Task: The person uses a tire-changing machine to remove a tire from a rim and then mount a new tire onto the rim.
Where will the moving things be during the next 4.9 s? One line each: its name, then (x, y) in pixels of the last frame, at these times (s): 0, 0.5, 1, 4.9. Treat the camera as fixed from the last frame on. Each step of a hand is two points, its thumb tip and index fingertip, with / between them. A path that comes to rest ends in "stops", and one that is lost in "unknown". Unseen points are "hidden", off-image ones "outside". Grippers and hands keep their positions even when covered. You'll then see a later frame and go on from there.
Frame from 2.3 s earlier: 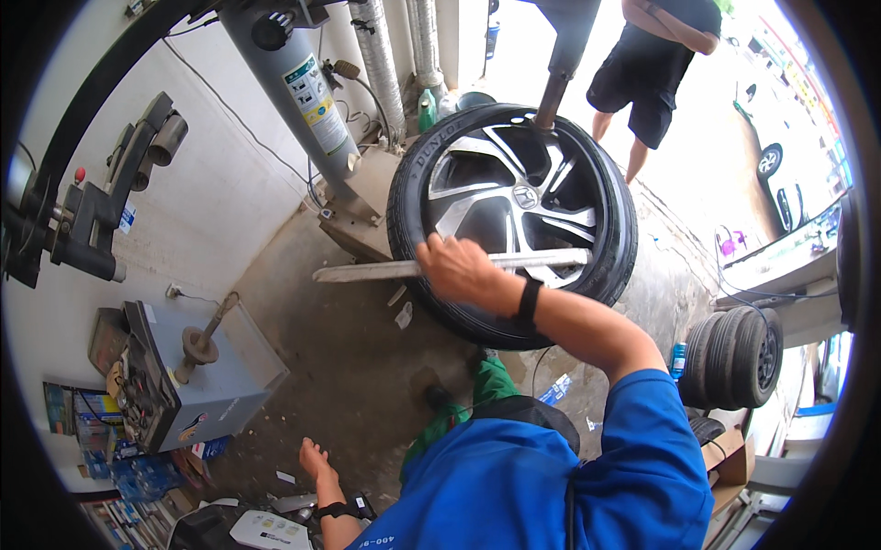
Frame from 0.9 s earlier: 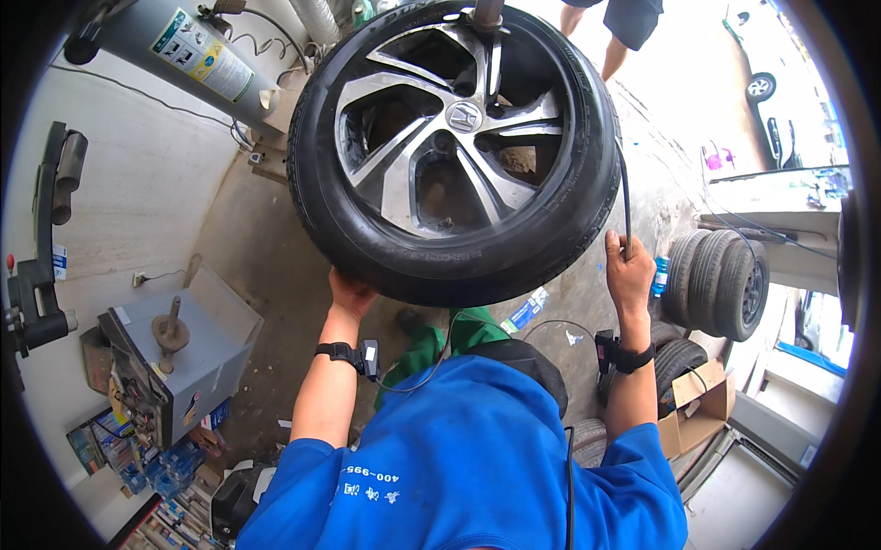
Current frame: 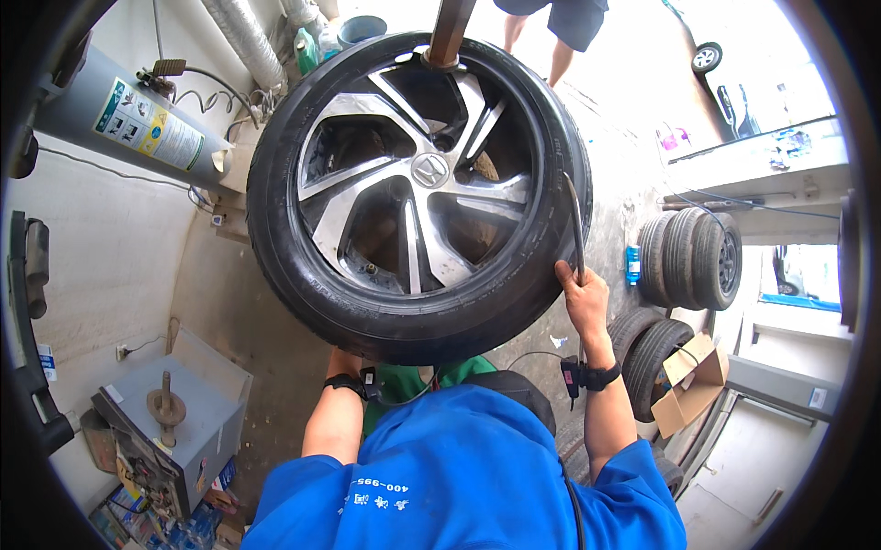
metal tire lever: (580, 272) (585, 263) (604, 268) (598, 222)
right hand: (556, 266)/(572, 295) (555, 254)/(571, 285) (596, 247)/(581, 267) (576, 196)/(584, 221)

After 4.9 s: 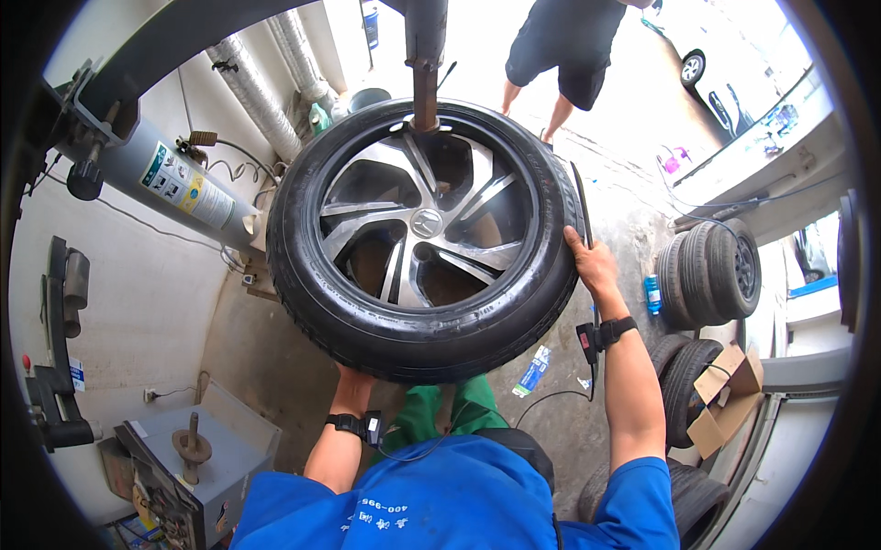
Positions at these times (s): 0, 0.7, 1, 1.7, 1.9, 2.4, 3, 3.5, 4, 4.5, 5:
metal tire lever: (591, 250) (620, 270) (644, 294) (678, 272) (674, 248) (635, 165) (577, 109) (508, 94) (451, 55) outside (486, 9)
black tire on alloy wheel: (424, 239) (415, 239) (468, 228) (468, 205) (473, 197) (469, 191) (451, 183) (448, 159) (450, 160) (460, 201) (466, 207)
left hand: (341, 325)/(364, 309) (324, 366)/(338, 350) (376, 305)/(370, 293) (557, 221)/(511, 229) (559, 222)/(509, 234) (515, 201)/(507, 229) (473, 142)/(484, 160) (466, 138)/(486, 173) (485, 139)/(510, 161) (490, 123)/(497, 150) (502, 136)/(516, 165)
right hand: (564, 229)/(579, 253) (608, 256)/(612, 276) (638, 291)/(642, 305) (675, 274)/(677, 284) (672, 251)/(676, 261) (633, 165)/(639, 172) (574, 112)/(584, 117) (510, 97)/(518, 97) (442, 60)/(455, 58) outside outside

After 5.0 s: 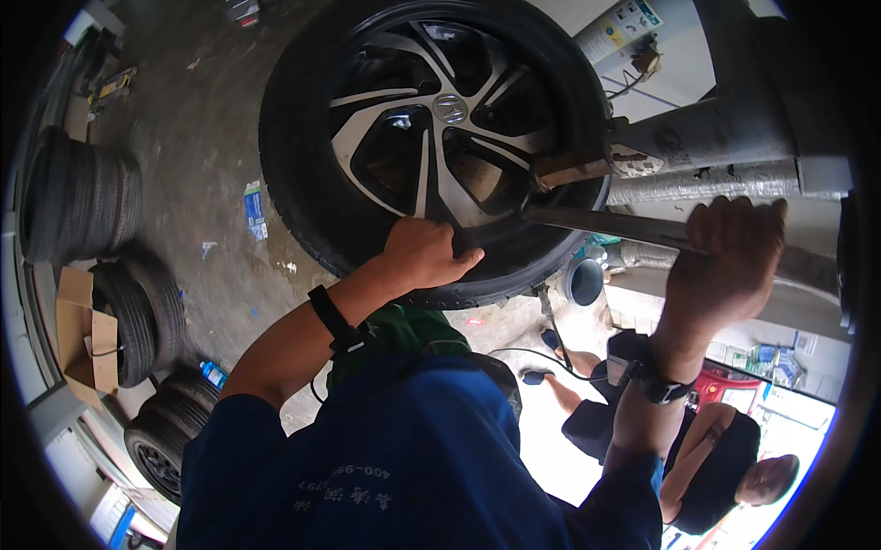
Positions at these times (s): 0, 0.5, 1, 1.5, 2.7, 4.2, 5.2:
metal tire lever: (674, 235) (563, 86) (565, 91) (572, 110) (602, 275) (615, 252) (538, 253)
black tire on alloy wheel: (438, 140) (433, 147) (424, 142) (427, 143) (438, 152) (443, 131) (405, 159)
left hand: (477, 256)/(434, 251) (478, 260)/(434, 255) (490, 264)/(448, 257) (484, 267)/(443, 264) (493, 272)/(445, 268) (491, 271)/(443, 255) (573, 229)/(545, 255)
right hand: (771, 197)/(740, 218) (502, 63)/(547, 90) (530, 76)/(531, 107) (578, 50)/(561, 98) (604, 288)/(607, 292) (591, 224)/(609, 265) (528, 238)/(497, 233)

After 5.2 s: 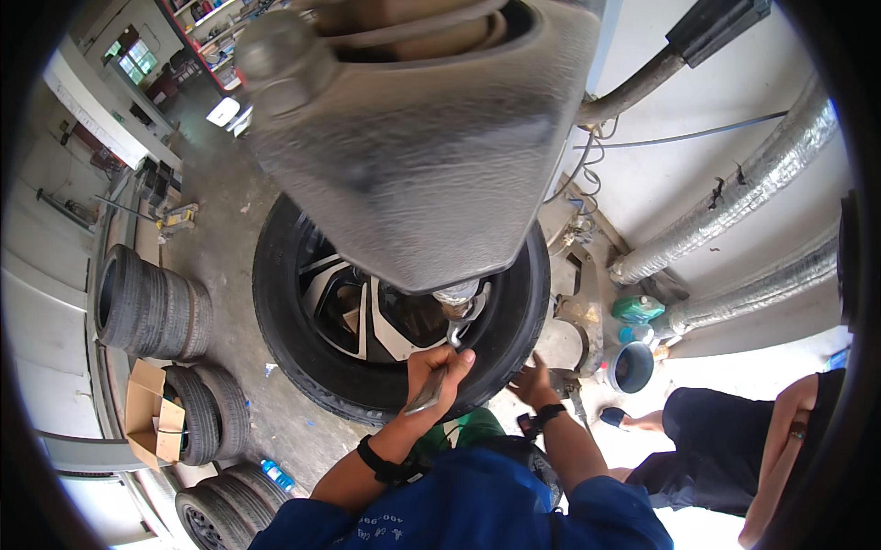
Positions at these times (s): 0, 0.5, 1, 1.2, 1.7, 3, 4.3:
metal tire lever: (438, 377) (396, 336) (358, 266) (369, 255) (370, 252) (407, 324) (393, 328)
black tire on alloy wheel: (399, 296) (400, 281) (401, 282) (401, 283) (381, 278) (381, 278) (395, 269)
left hand: (473, 349)/(452, 377) (453, 313)/(431, 349) (396, 254)/(393, 281) (399, 256)/(390, 270) (410, 285)/(389, 278) (237, 239)/(241, 245) (398, 168)/(410, 192)
right hand: (524, 346)/(497, 346) (528, 343)/(499, 328) (523, 343)/(496, 334) (545, 345)/(544, 349) (332, 179)/(364, 179) (467, 232)/(467, 262) (425, 352)/(415, 366)

